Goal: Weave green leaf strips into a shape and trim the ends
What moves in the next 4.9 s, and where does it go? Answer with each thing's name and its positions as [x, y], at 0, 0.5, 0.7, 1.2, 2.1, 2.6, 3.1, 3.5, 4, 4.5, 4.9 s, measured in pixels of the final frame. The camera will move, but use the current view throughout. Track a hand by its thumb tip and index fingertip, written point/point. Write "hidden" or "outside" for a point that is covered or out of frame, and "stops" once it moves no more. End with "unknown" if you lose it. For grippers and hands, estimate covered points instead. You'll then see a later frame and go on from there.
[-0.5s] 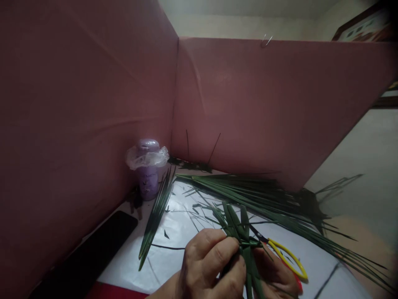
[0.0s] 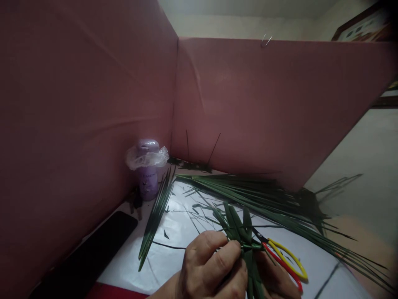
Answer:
woven green leaf figure: [246, 245] [242, 238] [234, 227] [236, 230] [230, 233] [225, 230] [223, 227] [222, 223] [220, 220] stops
thin green leaf strip: hidden hidden hidden [238, 289] [238, 289] [238, 289] [238, 289] [228, 294] outside [229, 243] [229, 242]
left hand: [244, 275]/[248, 269] [238, 262]/[249, 259] [229, 233]/[236, 235] [237, 235]/[231, 226] [231, 237]/[225, 231] [225, 233]/[219, 226] [221, 229]/[213, 224] [220, 224]/[209, 221] [219, 225]/[212, 219] stops

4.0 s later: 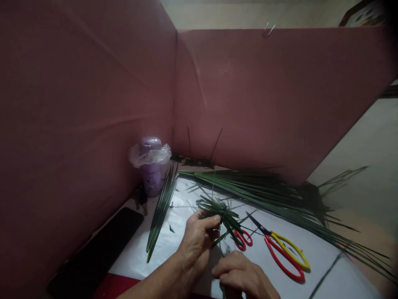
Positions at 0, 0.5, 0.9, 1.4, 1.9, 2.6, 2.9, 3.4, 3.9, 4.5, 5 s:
woven green leaf figure: [224, 213] [221, 210] [223, 212] [225, 214] [226, 216] [229, 218] stops
thin green leaf strip: [223, 287] [233, 235] stops
left hand: [223, 218]/[215, 213] [219, 216]/[214, 211] [221, 218]/[216, 212] [222, 219]/[217, 213] [225, 222]/[220, 215] [228, 225]/[222, 216] stops
right hand: [231, 281]/[225, 284] [230, 239]/[233, 262] [232, 235]/[235, 257] [231, 233]/[233, 255] [231, 231]/[230, 249] [232, 229]/[232, 247] [233, 229]/[233, 249] [232, 229]/[233, 249] [234, 227]/[233, 246] stops

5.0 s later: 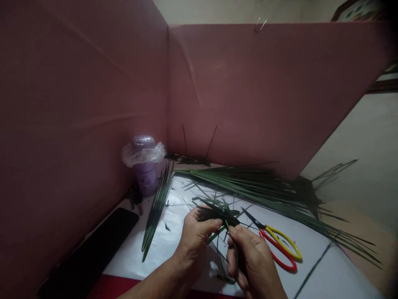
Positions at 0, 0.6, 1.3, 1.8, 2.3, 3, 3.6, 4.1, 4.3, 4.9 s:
woven green leaf figure: [224, 215] [220, 211] [210, 213] [207, 205] stops
red and yellow handled scissors: [272, 237] [272, 237] [272, 237] [272, 237] [266, 235] [257, 247] [242, 248] [241, 248] stops
thin green leaf strip: [229, 231] [228, 227] [236, 218] [224, 228] [222, 237] [223, 226] [221, 221] stops
left hand: [223, 222]/[217, 213] [219, 218]/[214, 212] [212, 214]/[197, 199] [223, 215]/[222, 212] [227, 220]/[224, 224] [224, 216]/[222, 219] stops
right hand: [229, 222]/[228, 243] [228, 226]/[228, 244] [238, 217]/[237, 229] [224, 228]/[223, 240] [275, 242]/[265, 237] [257, 265]/[247, 227] [238, 259]/[235, 229] [237, 256]/[236, 229] stops

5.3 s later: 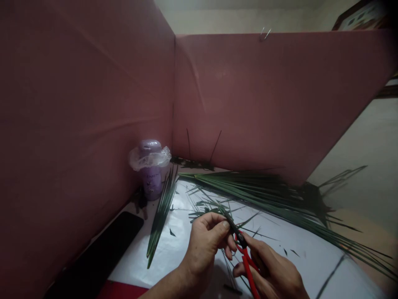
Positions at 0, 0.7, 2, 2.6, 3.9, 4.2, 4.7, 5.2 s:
woven green leaf figure: [213, 209] [213, 209] [213, 209] [220, 207] [221, 211] [222, 211] [224, 212] [228, 212]
red and yellow handled scissors: [246, 255] [272, 245] hidden [288, 247] stops
thin green leaf strip: [228, 226] [229, 235] [234, 194] [237, 234] [232, 243] [232, 243] [236, 244] [239, 246]
left hand: [230, 221]/[230, 226] [228, 220]/[227, 226] [206, 201]/[220, 217] [217, 210]/[219, 213] [216, 213]/[215, 220] [218, 214]/[217, 218] [221, 216]/[218, 221] [226, 216]/[224, 219]
right hand: [247, 261]/[240, 238] [279, 248]/[272, 242] [232, 196]/[231, 202] [236, 233]/[240, 254] [225, 221]/[229, 243] [224, 222]/[228, 245] [227, 220]/[230, 242] [231, 220]/[235, 240]

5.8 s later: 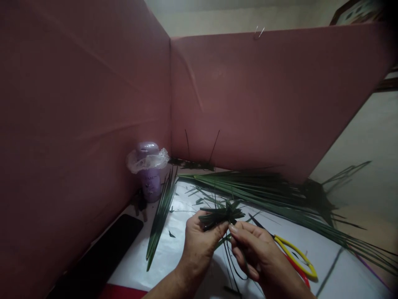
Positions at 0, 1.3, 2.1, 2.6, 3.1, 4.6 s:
woven green leaf figure: [226, 215] [258, 249] [253, 245] [249, 241] stops
thin green leaf strip: [231, 253] [275, 261] [267, 278] [274, 278] [278, 275] [279, 276]
left hand: [230, 222]/[226, 220] [246, 269]/[254, 256] [242, 258]/[253, 252] [237, 246]/[248, 248] [236, 243]/[246, 246] [233, 241]/[246, 247]
right hand: [229, 223]/[237, 246] [257, 267]/[251, 240] [252, 256]/[245, 243] [248, 256]/[244, 240] [251, 252]/[246, 244] [248, 250]/[246, 243]

